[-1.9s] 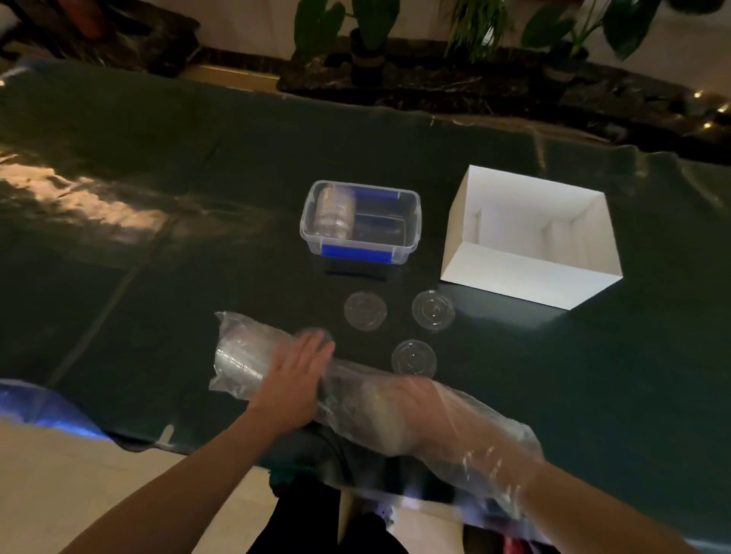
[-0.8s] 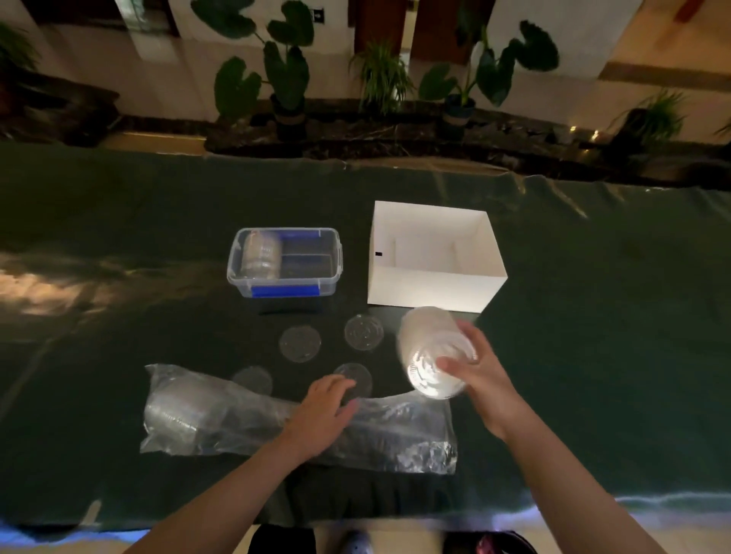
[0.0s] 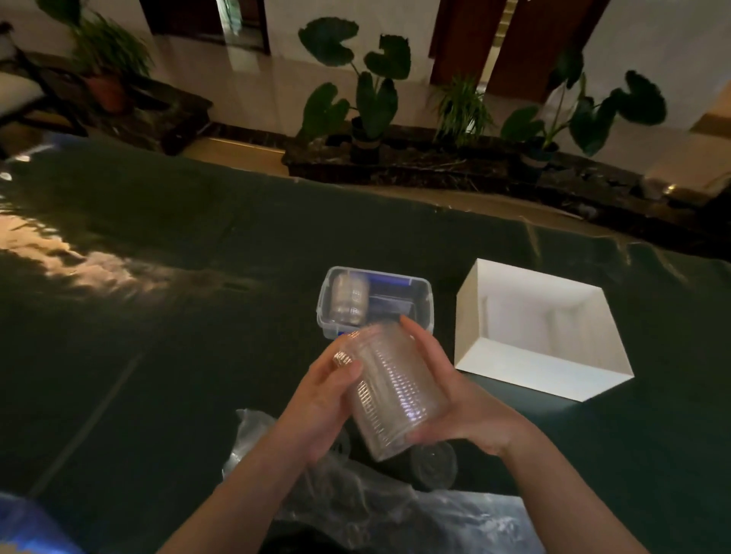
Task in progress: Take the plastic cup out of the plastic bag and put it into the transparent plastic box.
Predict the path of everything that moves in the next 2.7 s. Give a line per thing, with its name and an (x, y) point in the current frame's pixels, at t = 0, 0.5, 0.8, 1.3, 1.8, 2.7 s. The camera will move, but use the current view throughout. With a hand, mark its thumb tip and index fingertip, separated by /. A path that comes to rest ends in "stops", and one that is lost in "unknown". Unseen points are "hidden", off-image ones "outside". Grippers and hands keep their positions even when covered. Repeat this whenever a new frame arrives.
stack of clear plastic cups: (388, 388) (354, 327) (372, 322) (389, 297) stops
left hand: (371, 358)/(377, 336) (353, 293)/(356, 288) (370, 286)/(374, 295) (361, 320)/(366, 283) (358, 322)/(364, 289) (353, 318)/(356, 294)
right hand: (395, 439)/(398, 321) (328, 361)/(362, 278) (356, 348)/(370, 287) (380, 315)/(381, 277) (369, 324)/(387, 276) (377, 326)/(401, 282)

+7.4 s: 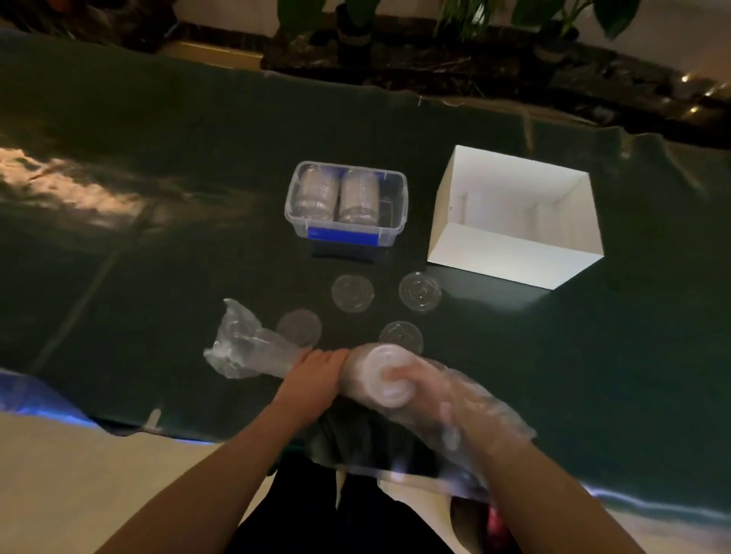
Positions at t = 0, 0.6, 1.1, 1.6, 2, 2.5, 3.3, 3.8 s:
stack of clear plastic cups: (383, 375) (562, 381) (418, 313) (321, 251) (324, 214) (360, 191) (378, 206) (363, 207)
left hand: (336, 376)/(348, 346) (328, 390)/(356, 355) (376, 305)/(391, 313) (313, 224)/(331, 233) (320, 184)/(339, 204) (348, 172)/(354, 193) (346, 223)/(371, 201) (347, 215)/(355, 196)
right hand: (386, 377)/(376, 365) (581, 386)/(553, 368) (417, 331)/(421, 277) (309, 270)/(325, 219) (301, 231)/(324, 182) (341, 202)/(360, 151) (372, 224)/(374, 178) (361, 220)/(357, 179)

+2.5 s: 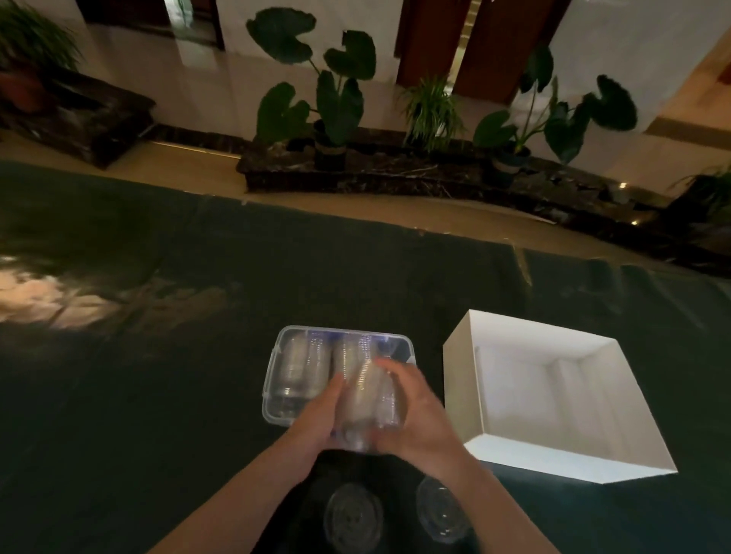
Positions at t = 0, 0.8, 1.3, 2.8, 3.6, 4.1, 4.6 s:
stack of clear plastic cups: (369, 404) (392, 418) (373, 420) (378, 411) (405, 447) (380, 479) (398, 391)
left hand: (351, 370)/(356, 385) (341, 408)/(373, 379) (345, 401)/(354, 374) (363, 406)/(365, 377) (361, 405)/(359, 370) (360, 415)/(364, 359) (356, 413)/(362, 362)
right hand: (348, 439)/(371, 360) (386, 448)/(383, 373) (372, 443)/(362, 374) (369, 434)/(387, 387) (389, 456)/(400, 410) (369, 485)/(372, 441) (401, 387)/(389, 372)

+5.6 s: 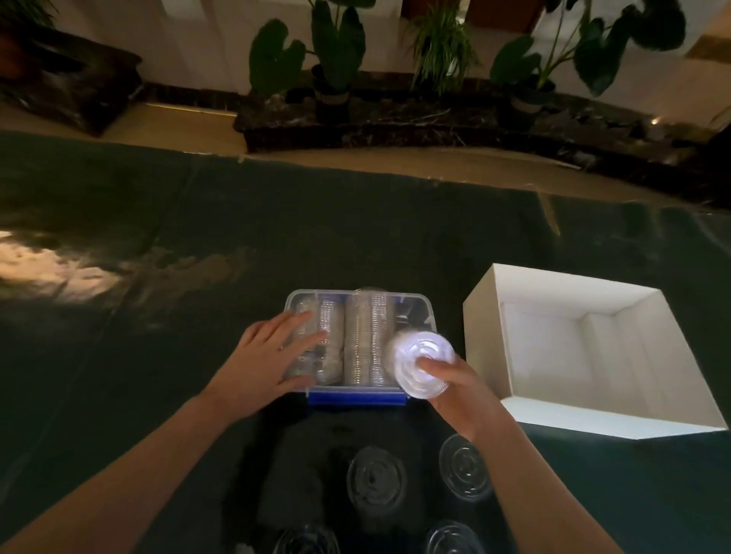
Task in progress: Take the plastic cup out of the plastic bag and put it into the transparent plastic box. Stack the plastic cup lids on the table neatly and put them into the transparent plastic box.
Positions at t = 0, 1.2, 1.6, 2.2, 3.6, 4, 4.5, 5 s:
stack of clear plastic cups: (418, 363) (407, 362) (408, 363) (312, 354) (317, 360) stops
left hand: (316, 379)/(325, 327) (337, 380)/(340, 383) (306, 374)/(334, 356) (288, 351)/(304, 329) (291, 345)/(279, 317) (269, 373)/(249, 351) outside outside/(271, 548)
right hand: (414, 363)/(407, 348) (401, 376)/(399, 342) (402, 374)/(401, 339) (307, 368)/(311, 329) (366, 316)/(395, 298) (380, 333)/(394, 318) outside/(353, 534) outside/(344, 539)

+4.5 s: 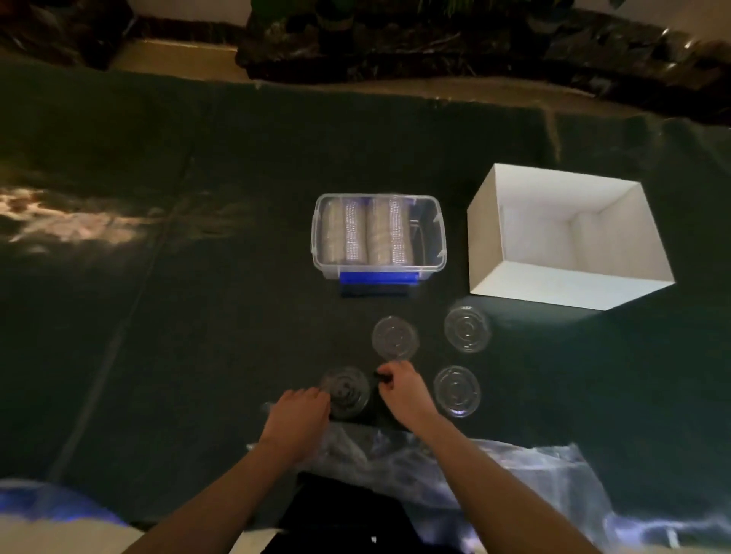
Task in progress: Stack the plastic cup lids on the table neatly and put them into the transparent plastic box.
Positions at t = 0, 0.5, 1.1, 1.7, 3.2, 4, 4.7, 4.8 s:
clear round cup lid: (344, 392) (343, 391) (360, 362) (351, 369) (384, 368) stops
clear round cup lid: (395, 338) (395, 338) (393, 339) (391, 339) (384, 368) stops
clear round cup lid: (467, 328) (467, 328) (467, 328) (467, 328) (459, 331) (409, 341) (393, 364) (392, 365)
left hand: (321, 430)/(320, 420) (336, 395)/(318, 385) (342, 380)/(351, 384) (336, 386)/(342, 387) (373, 369)/(377, 374) (385, 362)/(383, 362) (390, 354)/(389, 357) (387, 352)/(387, 356)
right hand: (383, 385)/(379, 373) (371, 397)/(372, 381) (403, 337)/(415, 320) (400, 329)/(399, 334) (460, 339)/(484, 325) (422, 337)/(419, 337) (398, 346)/(409, 341) (405, 338)/(412, 336)

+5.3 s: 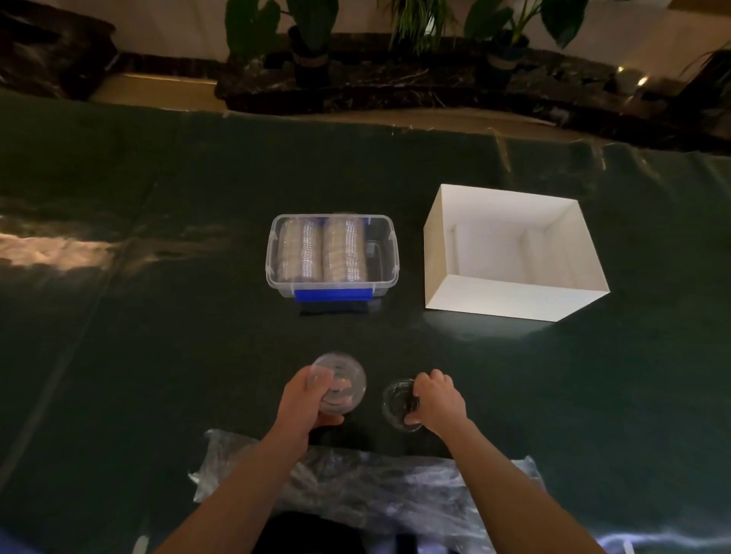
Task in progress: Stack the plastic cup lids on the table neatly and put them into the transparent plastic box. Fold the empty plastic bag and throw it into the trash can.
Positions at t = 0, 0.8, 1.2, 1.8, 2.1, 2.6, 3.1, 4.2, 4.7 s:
long clear plastic bag: (365, 489) (365, 489) (365, 489) hidden hidden hidden hidden (362, 501) (342, 487)
clear round cup lid: (337, 383) (331, 371) (320, 357) (337, 272) (384, 230) (374, 234) (376, 243) stops
clear round cup lid: (337, 383) (331, 371) (320, 357) (337, 272) hidden hidden hidden hidden hidden
clear round cup lid: (337, 383) (331, 371) (319, 357) (335, 269) hidden hidden hidden hidden hidden
clear round cup lid: (404, 404) (331, 369) (318, 357) (333, 267) hidden hidden hidden hidden hidden
left hand: (329, 370)/(334, 374) (297, 351)/(328, 362) (311, 349)/(315, 351) (327, 261)/(330, 249) (347, 279)/(354, 256) (342, 302)/(360, 265) (344, 306)/(361, 269) (239, 444)/(209, 426) (255, 349)/(253, 360)
right hand: (404, 417)/(417, 387) (335, 369)/(336, 357) (349, 372)/(324, 340) (339, 266)/(346, 252) (382, 230)/(393, 221) (370, 235)/(375, 223) (365, 238)/(379, 213) (357, 471)/(366, 454) (371, 439)/(371, 438)

